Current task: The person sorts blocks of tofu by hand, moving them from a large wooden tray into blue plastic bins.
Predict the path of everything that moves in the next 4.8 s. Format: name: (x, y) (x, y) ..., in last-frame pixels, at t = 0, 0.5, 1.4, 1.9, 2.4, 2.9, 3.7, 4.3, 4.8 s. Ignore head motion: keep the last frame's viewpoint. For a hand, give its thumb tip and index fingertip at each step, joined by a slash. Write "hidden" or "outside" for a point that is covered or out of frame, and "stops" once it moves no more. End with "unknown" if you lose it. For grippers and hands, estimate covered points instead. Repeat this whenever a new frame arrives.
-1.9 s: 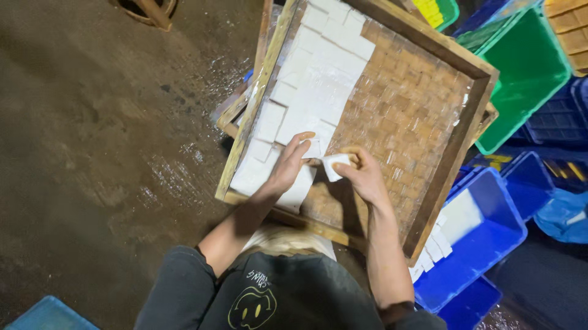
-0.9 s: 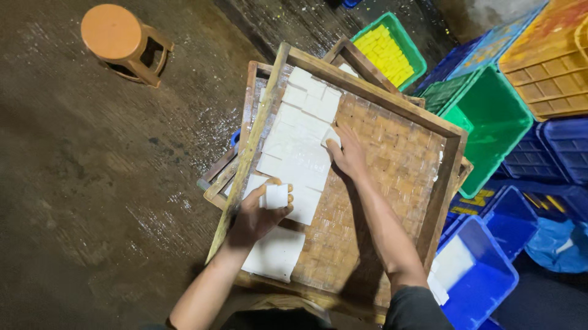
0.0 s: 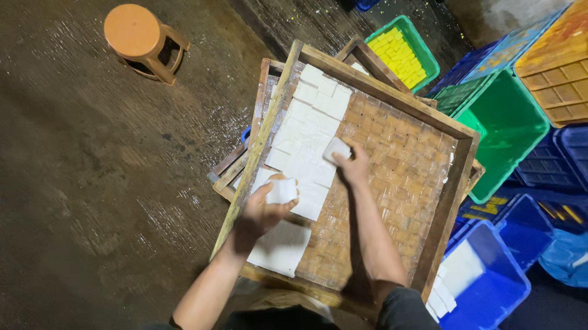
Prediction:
stack of white tofu blocks: (283, 191) (312, 171) (255, 212) (274, 208) (269, 218) (256, 225) (263, 242) (354, 291) (358, 308)
stack of white tofu blocks: hidden hidden (325, 152) (323, 170) (321, 185) (321, 181) (328, 204) (427, 277) (406, 255)
left hand: (292, 202)/(292, 186) (309, 165)/(311, 157) (271, 218)/(267, 194) (258, 195)/(282, 187) (253, 205)/(276, 200) (238, 210)/(263, 204) (250, 229)/(280, 226) (360, 274)/(377, 277) (369, 292)/(381, 293)
right hand: (337, 154)/(345, 139) (348, 171)/(337, 160) (322, 147)/(328, 139) (324, 166)/(326, 149) (321, 184)/(320, 170) (321, 178)/(314, 169) (346, 196)/(329, 188) (432, 269)/(423, 263) (397, 251)/(402, 243)

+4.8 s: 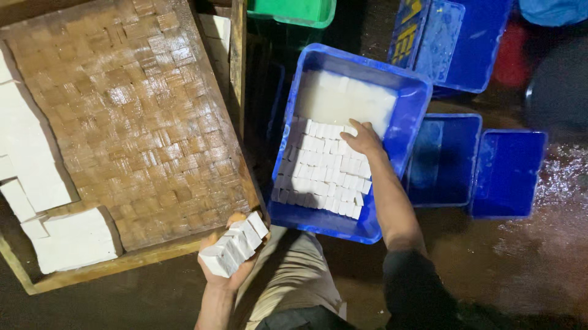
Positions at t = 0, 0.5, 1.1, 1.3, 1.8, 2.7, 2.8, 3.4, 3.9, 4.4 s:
stack of white tofu blocks: (233, 245) (277, 211) (347, 121) (315, 91) stops
stack of white tofu blocks: hidden hidden hidden hidden hidden (127, 202) (122, 203) (105, 219) (89, 243) (91, 201)
left hand: (209, 231)/(232, 221) (261, 197)/(282, 186) (328, 198)/(340, 197) (276, 237)/(287, 221) (115, 234)/(108, 226) (97, 233)/(85, 226) (93, 234)/(83, 227) (86, 220)/(97, 204) (80, 251)/(81, 234) (65, 202)/(75, 187)
right hand: (341, 134)/(352, 119) (301, 185)/(302, 151) (345, 105)/(337, 112) (310, 104)/(316, 94) (314, 100)/(313, 99) (127, 203)/(121, 185) (118, 209)/(110, 192) (103, 203)/(116, 194) (139, 219)/(140, 211) (84, 200)/(81, 183)

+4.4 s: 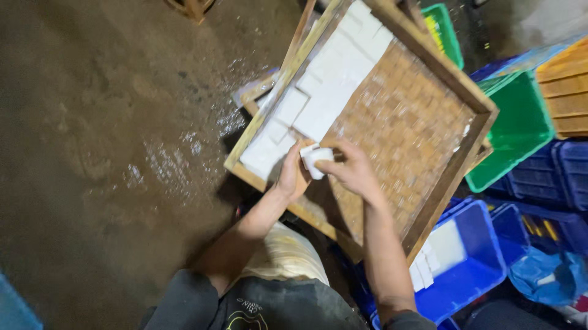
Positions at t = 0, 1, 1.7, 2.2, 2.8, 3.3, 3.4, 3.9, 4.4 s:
stack of white tofu blocks: (316, 160) (289, 111) (342, 204) (406, 283) (418, 278) (424, 229) (419, 223) hidden hidden
stack of white tofu blocks: hidden (371, 60) (458, 230) (419, 256) (460, 271) hidden hidden hidden hidden
left hand: (298, 141)/(314, 140) (306, 122)/(303, 102) (334, 185)/(353, 189) (413, 283)/(411, 268) (430, 275)/(423, 265) (412, 295)/(411, 279) (392, 288)/(391, 272) (332, 234)/(332, 222) (275, 164)/(271, 147)
right hand: (326, 162)/(330, 147) (368, 62)/(372, 56) (465, 243)/(464, 224) (424, 256)/(425, 254) (448, 298)/(432, 264) (423, 230)/(422, 227) (417, 220)/(422, 219) (435, 220)/(438, 218) (368, 96)/(372, 89)

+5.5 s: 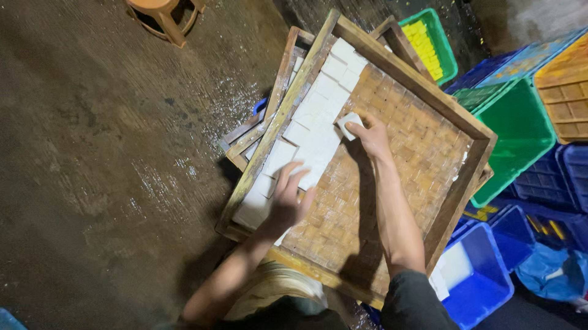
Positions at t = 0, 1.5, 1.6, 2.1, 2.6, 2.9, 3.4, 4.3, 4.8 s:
stack of white tofu blocks: (350, 126) (298, 161) (290, 162) (239, 206) (226, 226) (234, 232) (294, 248) (397, 309) (408, 302)
stack of white tofu blocks: hidden hidden hidden (304, 172) (292, 198) (280, 208) (357, 237) (415, 253) (446, 280)
left hand: (310, 190)/(305, 171) (273, 154)/(283, 146) (269, 148)/(284, 145) (216, 189)/(241, 185) (206, 213)/(232, 205) (213, 217)/(240, 210) (281, 230)/(305, 229) (392, 291)/(402, 293) (405, 280)/(401, 278)
right hand: (347, 126)/(347, 117) (308, 157)/(311, 141) (309, 150)/(313, 138) (309, 168)/(310, 152) (298, 194)/(300, 177) (275, 210)/(285, 192) (370, 240)/(354, 220) (409, 249)/(412, 247) (423, 326)/(418, 292)

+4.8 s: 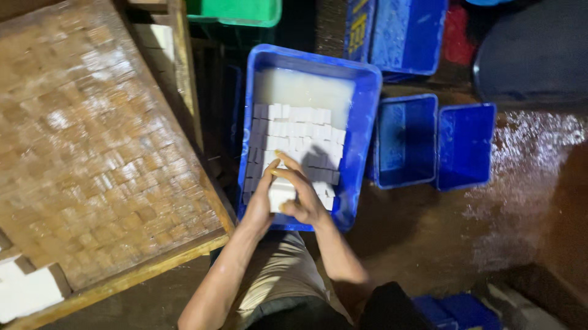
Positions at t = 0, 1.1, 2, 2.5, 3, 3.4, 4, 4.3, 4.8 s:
stack of white tofu blocks: (282, 192) (280, 97) hidden hidden hidden hidden (269, 82) stops
stack of white tofu blocks: hidden hidden hidden hidden (17, 270) (72, 276) (286, 161) (348, 88) (351, 97)
left hand: (266, 173)/(280, 167) (172, 249)/(171, 237) (102, 243)/(99, 225) (111, 233)/(118, 222) (12, 274)/(10, 253) (64, 281)/(66, 263) (287, 220)/(262, 192) (192, 254)/(182, 235) (156, 261)/(148, 247)
right hand: (289, 208)/(277, 174) (263, 100)/(259, 84) (122, 238)/(125, 228) (121, 255)/(124, 247) (84, 267)/(85, 250) (92, 265)/(91, 249) (300, 153)/(280, 148) (345, 94)/(350, 83) (341, 92)/(356, 89)

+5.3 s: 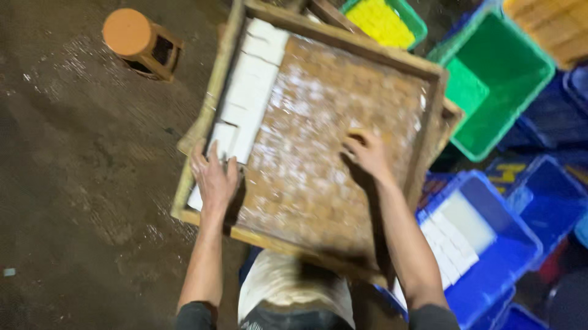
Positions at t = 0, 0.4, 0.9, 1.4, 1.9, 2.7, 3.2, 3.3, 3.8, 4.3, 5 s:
stack of white tofu blocks: hidden (293, 41) (283, 58) (276, 87) (253, 94) (218, 162) (211, 166) (216, 165) (207, 169) (244, 198) (334, 276)
stack of white tofu blocks: hidden hidden hidden hidden hidden (271, 111) (262, 129) (266, 119) (248, 142) (334, 166) (428, 209)
left hand: (235, 161)/(217, 142) (226, 146)/(196, 132) (226, 147)/(196, 134) (218, 139)/(191, 122) (245, 75)/(261, 78) (206, 161)/(223, 151) (192, 169)/(215, 152) (194, 171)/(216, 152) (186, 174)/(211, 155) (226, 198)/(250, 184) (325, 275)/(333, 259)
right hand: (348, 141)/(350, 135) (290, 43)/(298, 35) (281, 63)/(283, 52) (275, 89)/(277, 71) (279, 77)/(278, 73) (264, 119)/(272, 103) (259, 132)/(265, 116) (263, 124)/(269, 109) (244, 152)/(256, 129) (361, 174)/(334, 156) (421, 211)/(428, 208)

